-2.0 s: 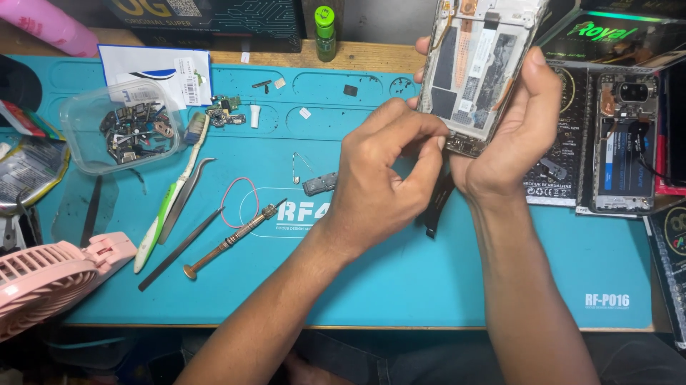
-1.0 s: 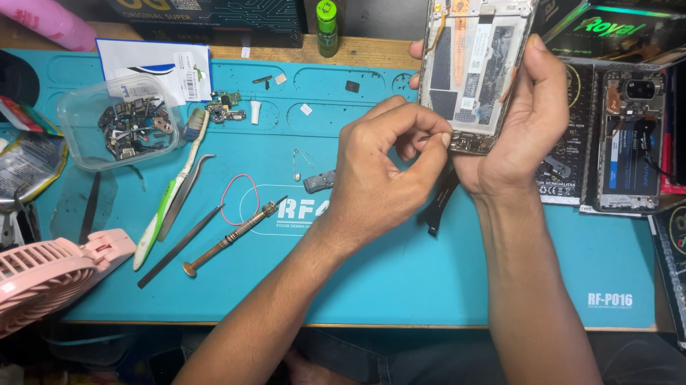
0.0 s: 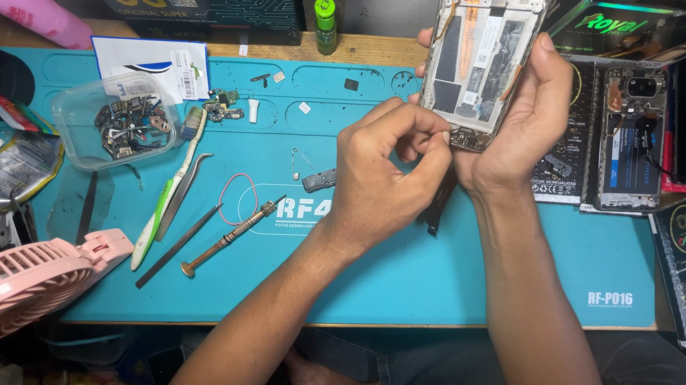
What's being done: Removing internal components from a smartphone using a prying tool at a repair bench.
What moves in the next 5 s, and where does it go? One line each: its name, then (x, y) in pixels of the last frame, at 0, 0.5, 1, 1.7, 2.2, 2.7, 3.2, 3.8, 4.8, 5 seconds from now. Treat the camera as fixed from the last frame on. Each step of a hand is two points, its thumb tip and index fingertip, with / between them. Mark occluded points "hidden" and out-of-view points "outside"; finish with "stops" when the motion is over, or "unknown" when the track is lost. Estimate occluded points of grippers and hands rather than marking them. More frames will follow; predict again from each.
opened smartphone frame with silver interior: (483, 46) (488, 47) (506, 51) (490, 51) (488, 52) (495, 50) (498, 51) (484, 55) (517, 47) (515, 47)
left hand: (432, 139)/(444, 146) (434, 139)/(445, 144) (433, 138)/(444, 143) (442, 132)/(449, 134) (440, 133)/(447, 137) (448, 133)/(451, 136) (436, 136)/(454, 121) (445, 132)/(451, 136) (428, 129)/(459, 122) (446, 126)/(455, 106)
right hand: (539, 44)/(468, 17) (549, 47)/(472, 17) (553, 69)/(501, 18) (546, 50)/(469, 20) (543, 52)/(472, 19) (552, 44)/(475, 16) (557, 48)/(473, 16) (537, 50)/(462, 20) (582, 37)/(484, 10) (580, 37)/(491, 10)

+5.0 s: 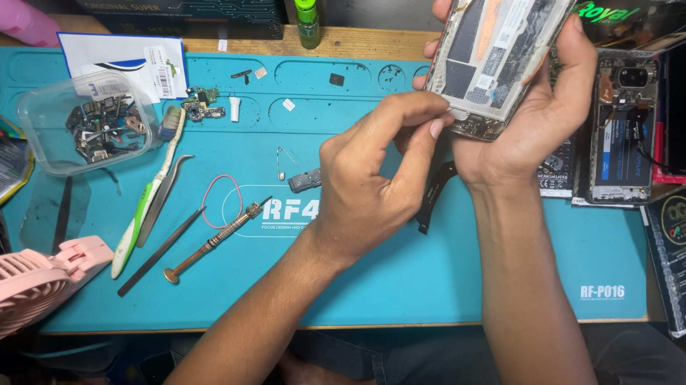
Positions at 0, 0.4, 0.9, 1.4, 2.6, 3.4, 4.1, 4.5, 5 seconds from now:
opened smartphone frame with silver interior: (503, 38) (491, 42) (488, 41) (482, 43) (471, 47) (473, 48) (476, 47) (473, 47) (470, 50)
left hand: (432, 122)/(441, 101) (443, 130)/(450, 127) stops
right hand: (569, 27)/outside (561, 29)/outside (555, 30)/(464, 1) (551, 29)/(458, 4) (531, 30)/(458, 5) (535, 35)/(459, 6) (539, 36)/(454, 6) (534, 37)/(453, 10) (532, 35)/(449, 13)

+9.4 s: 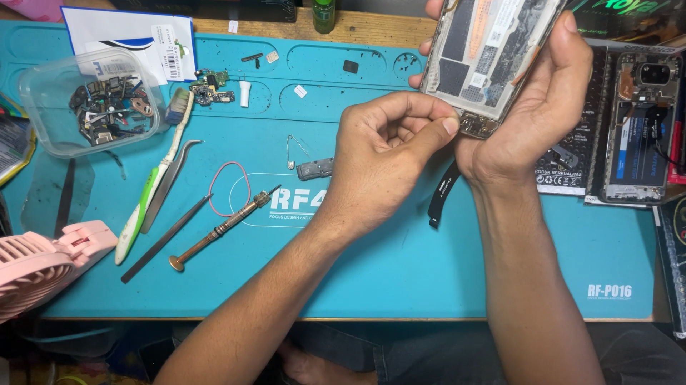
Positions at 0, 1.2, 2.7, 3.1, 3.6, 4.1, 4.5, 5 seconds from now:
opened smartphone frame with silver interior: (494, 35) (493, 37) (494, 35) (490, 35) (503, 32) (496, 31) (469, 34) (469, 33)
right hand: (563, 30)/outside (562, 28)/outside (563, 26)/outside (557, 25)/outside (567, 22)/outside (561, 25)/outside (528, 27)/(454, 5) (529, 25)/(458, 6)

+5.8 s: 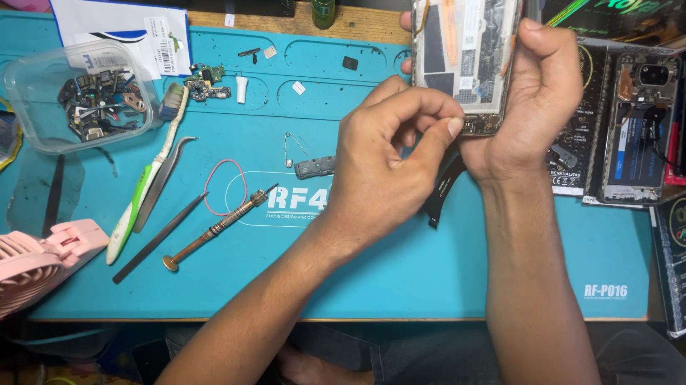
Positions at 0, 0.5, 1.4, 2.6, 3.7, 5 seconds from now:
opened smartphone frame with silver interior: (466, 34) (553, 14) (472, 146) (477, 138) (472, 146) (481, 143)
left hand: (452, 119)/(461, 122) (428, 86)/(432, 81) (425, 76)/(433, 73) (432, 82)/(434, 77) (422, 87)/(430, 90) (435, 83)/(438, 85)
right hand: (533, 24)/(456, 1) (626, 44)/outside (535, 14)/(425, 38) (550, 4)/(417, 58) (541, 14)/(421, 58) (561, 5)/(417, 63)

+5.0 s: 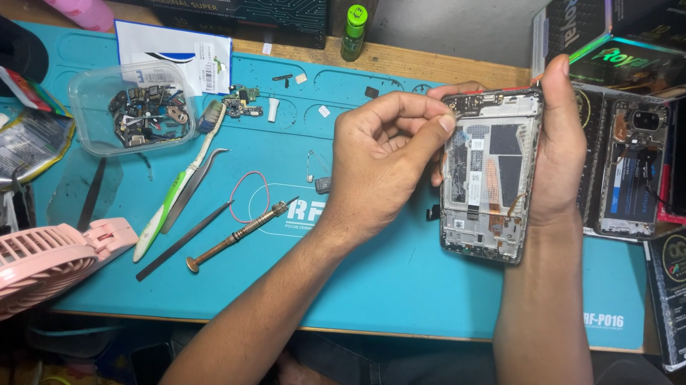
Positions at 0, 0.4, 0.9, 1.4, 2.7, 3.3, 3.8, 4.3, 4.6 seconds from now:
opened smartphone frame with silver interior: (489, 174) (488, 174) (488, 175) (489, 174) (484, 174) (504, 175) (491, 177) (500, 163) (495, 157)
left hand: (450, 119)/(452, 121) (451, 119)/(452, 119) (452, 120)/(454, 122) (451, 120)/(454, 122) (444, 115)/(451, 120) (418, 100)/(422, 107) (458, 117)/(430, 83) (370, 100)/(387, 85) (190, 97)/(203, 81)
right hand: (562, 64)/(434, 101) (562, 63)/(434, 98) (557, 65)/(438, 103) (559, 66)/(438, 102) (546, 61)/(449, 90) (600, 72)/(443, 97) (572, 70)/(437, 107) (553, 70)/(461, 68) (513, 85)/(473, 61)

